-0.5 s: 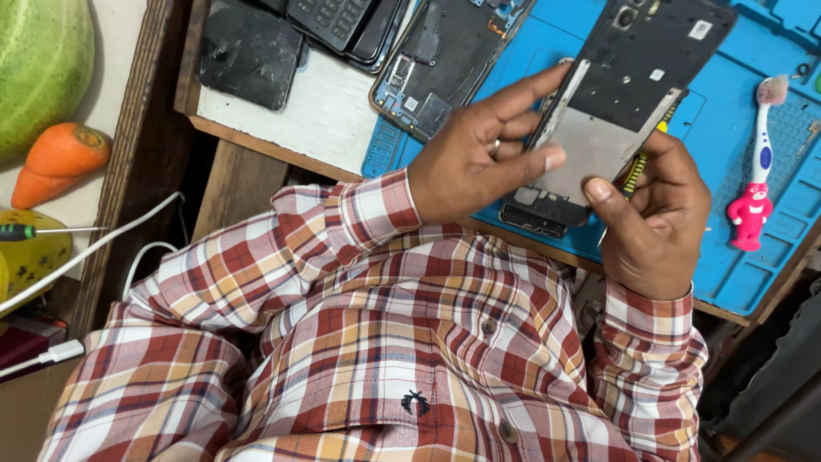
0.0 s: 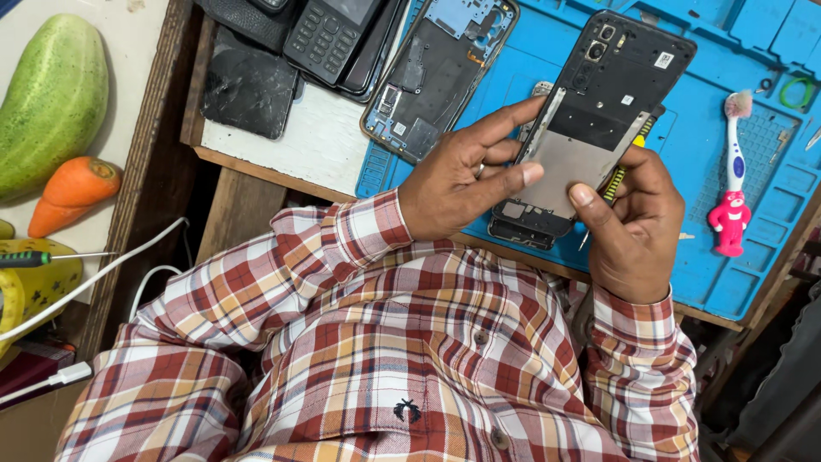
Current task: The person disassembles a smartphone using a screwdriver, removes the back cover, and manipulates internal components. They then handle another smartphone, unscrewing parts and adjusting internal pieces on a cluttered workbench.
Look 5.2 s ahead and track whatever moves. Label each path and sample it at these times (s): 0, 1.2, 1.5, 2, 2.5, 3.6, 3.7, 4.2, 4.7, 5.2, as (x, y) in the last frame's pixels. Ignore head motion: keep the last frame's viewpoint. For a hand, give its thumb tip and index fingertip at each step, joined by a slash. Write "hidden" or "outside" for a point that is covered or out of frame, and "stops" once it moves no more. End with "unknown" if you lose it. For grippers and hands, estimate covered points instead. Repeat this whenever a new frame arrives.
black phone frame with silver plate: (594, 126) (564, 142) (564, 157) (567, 183) (571, 183) (559, 172) (558, 171) (567, 163) (552, 152) (557, 150)
yellow and black screwdriver: (623, 167) (718, 162) (746, 188) (722, 222) (723, 216) (679, 203) (677, 200) (720, 209) (728, 222) (629, 221)
left hand: (532, 168)/(543, 91) (526, 173)/(531, 128) (539, 193)/(542, 142) (543, 212)/(560, 123) (542, 213)/(566, 119) (536, 202)/(551, 110) (538, 199)/(548, 110) (537, 190)/(546, 100) (517, 157)/(527, 107) (521, 168)/(524, 104)
right hand: (577, 188)/(597, 151) (668, 207)/(790, 168) (716, 199)/outside (684, 209)/outside (683, 203)/outside (628, 173)/(771, 240) (624, 171)/(765, 234) (656, 180)/(793, 220) (699, 180)/(688, 174) (583, 200)/(583, 186)

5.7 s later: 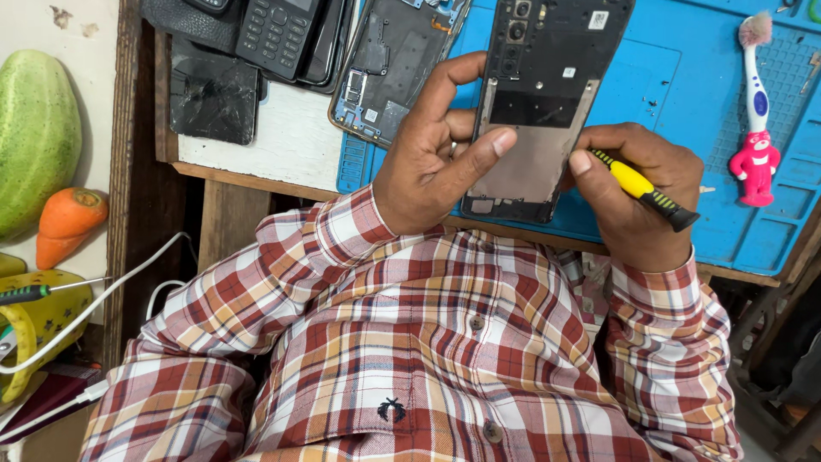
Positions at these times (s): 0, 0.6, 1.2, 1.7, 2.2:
black phone frame with silver plate: (539, 103) (541, 59) outside outside outside
yellow and black screwdriver: (626, 177) (647, 149) (670, 147) stops
left hand: (503, 135)/(491, 63) (510, 144)/(475, 29) (326, 6)/outside outside (305, 34)/outside
right hand: (575, 159)/(573, 154) (579, 168)/(589, 126) (611, 149)/(613, 116) stops

